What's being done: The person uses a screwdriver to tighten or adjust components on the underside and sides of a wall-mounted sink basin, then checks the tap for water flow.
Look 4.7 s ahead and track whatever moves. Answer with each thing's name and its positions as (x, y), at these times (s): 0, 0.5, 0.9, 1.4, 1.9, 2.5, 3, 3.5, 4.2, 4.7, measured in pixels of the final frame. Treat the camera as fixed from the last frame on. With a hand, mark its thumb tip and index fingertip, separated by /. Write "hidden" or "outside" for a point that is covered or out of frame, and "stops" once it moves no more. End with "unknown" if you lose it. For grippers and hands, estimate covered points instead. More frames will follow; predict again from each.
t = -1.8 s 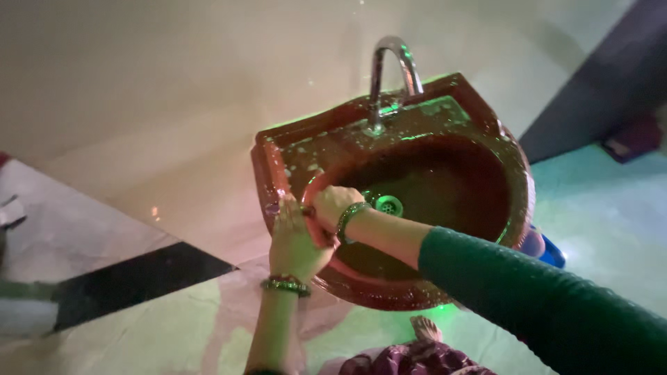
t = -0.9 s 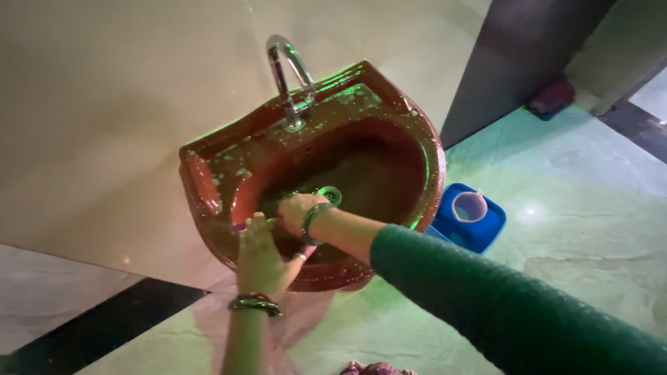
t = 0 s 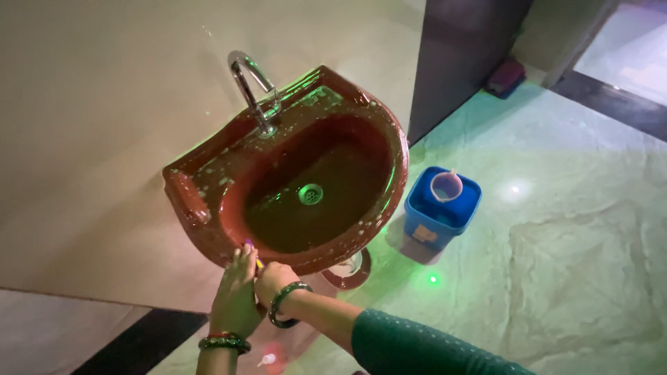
purple and yellow toothbrush: (258, 264) (255, 251) (286, 248) (297, 244) (320, 238) (262, 223) (243, 225) (209, 224) (185, 223) (167, 222)
left hand: (270, 292)/(250, 244) (255, 276)/(255, 247) (275, 274)/(290, 248) (287, 270)/(307, 244) (318, 264)/(331, 238) (261, 255)/(266, 226) (251, 264)/(232, 214) (222, 267)/(196, 215) (201, 256)/(179, 217) (204, 264)/(165, 214)
right hand: (265, 290)/(270, 287) (256, 280)/(257, 285) (286, 291)/(296, 280) (303, 276)/(306, 277) (329, 265)/(332, 270) (267, 256)/(272, 261) (245, 237)/(257, 242) (210, 236)/(222, 234) (191, 252)/(193, 221) (173, 228)/(194, 237)

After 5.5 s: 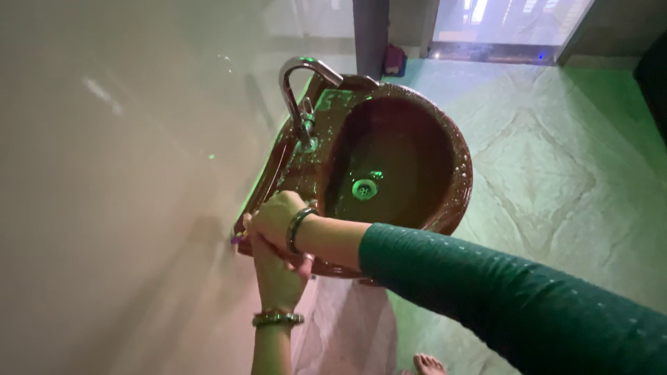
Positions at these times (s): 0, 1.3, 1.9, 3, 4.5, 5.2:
purple and yellow toothbrush: (246, 233) (282, 228) (292, 208) (272, 219) (298, 191) (296, 187)
left hand: (314, 246)/(247, 211) (318, 231)/(288, 210) (340, 209)/(304, 183) (302, 223)/(287, 204) (325, 197)/(308, 179) (326, 198)/(314, 182)
right hand: (273, 237)/(274, 231) (306, 233)/(315, 229) (319, 196)/(318, 195) (308, 209)/(308, 214) (339, 201)/(332, 196) (335, 198)/(329, 193)

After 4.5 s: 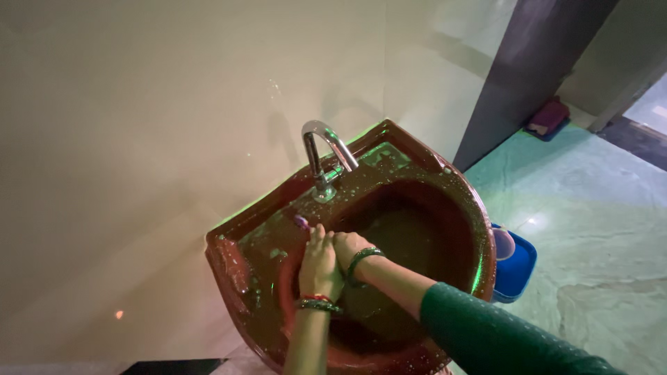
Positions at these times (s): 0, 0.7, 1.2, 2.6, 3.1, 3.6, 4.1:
purple and yellow toothbrush: (308, 228) (306, 225) (288, 214) (357, 206) (356, 211) (349, 236) (344, 233)
left hand: (327, 250)/(324, 223) (326, 252)/(326, 229) (309, 239)/(305, 212) (370, 229)/(377, 212) (368, 238)/(374, 218) (336, 230)/(338, 246) (355, 251)/(339, 256)
right hand: (340, 261)/(339, 251) (335, 257)/(337, 248) (313, 237)/(319, 228) (383, 250)/(386, 238) (374, 257)/(378, 245) (345, 239)/(332, 248) (340, 225)/(318, 229)

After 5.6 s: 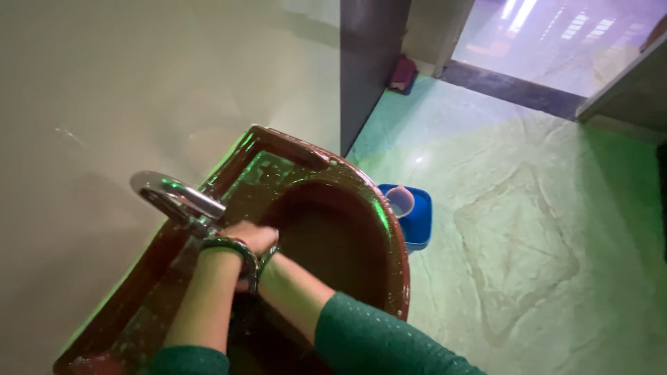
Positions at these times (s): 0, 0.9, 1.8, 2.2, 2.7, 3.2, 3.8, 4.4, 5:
purple and yellow toothbrush: hidden hidden (230, 239) (247, 257) (255, 280) (254, 313) (220, 341) hidden hidden
left hand: (274, 237)/(261, 248) (259, 267)/(247, 270) (234, 248)/(252, 264) (258, 249)/(268, 250) (304, 286)/(271, 263) (300, 298)/(255, 285) (254, 293)/(241, 299) (251, 296)/(246, 302) (240, 299)/(230, 316)
right hand: (258, 208)/(233, 221) (240, 216)/(212, 231) (231, 256)/(247, 271) (272, 246)/(271, 242) (292, 272)/(279, 267) (270, 275)/(269, 271) (246, 316)/(244, 315) (237, 312)/(241, 309) (219, 323)/(226, 317)

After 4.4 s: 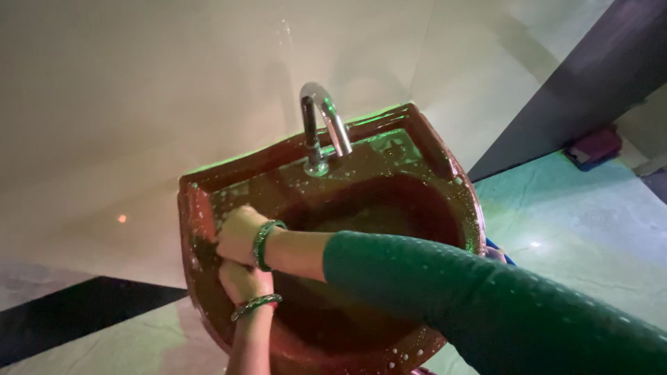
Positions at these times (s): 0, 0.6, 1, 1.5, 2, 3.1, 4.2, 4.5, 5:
left hand: (260, 245)/(252, 248) (250, 242)/(235, 251) (313, 220)/(308, 222) (353, 188)/(345, 192) (315, 200)/(305, 199) (353, 178)/(340, 178) (388, 171)/(380, 165) (380, 170)/(366, 171) (404, 208)/(396, 205)
right hand: (242, 250)/(246, 250) (224, 250)/(231, 249) (301, 212)/(306, 213) (343, 176)/(348, 181) (305, 190)/(310, 195) (348, 177)/(351, 167) (376, 187)/(375, 174) (370, 178)/(369, 169) (394, 193)/(391, 186)

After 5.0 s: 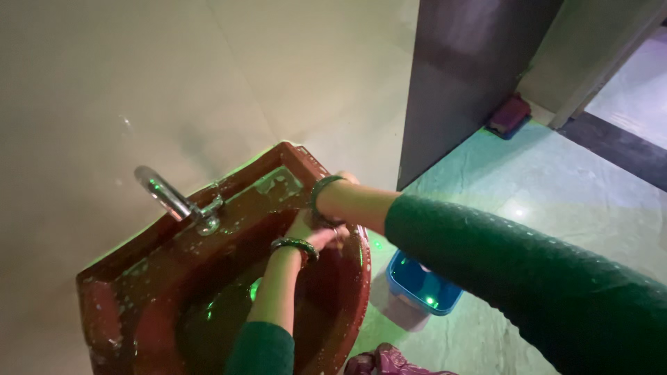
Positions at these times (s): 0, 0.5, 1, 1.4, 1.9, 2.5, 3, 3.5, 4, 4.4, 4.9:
left hand: (343, 228)/(338, 226) (357, 235)/(352, 232) (340, 225)/(333, 222) (361, 242)/(343, 230) (366, 291)/(334, 263) (335, 366)/(306, 322) (353, 319)/(333, 295) (335, 358)/(311, 350) (365, 311)/(347, 306) (291, 369)/(283, 360) (341, 321)/(330, 319)
right hand: (332, 216)/(331, 209) (345, 223)/(342, 217) (338, 227)/(337, 222) (345, 247)/(344, 240) (349, 305)/(345, 296) (306, 366)/(301, 353) (339, 328)/(332, 315) (325, 360)/(325, 347) (347, 315)/(348, 307) outside/(287, 363) (340, 331)/(334, 316)

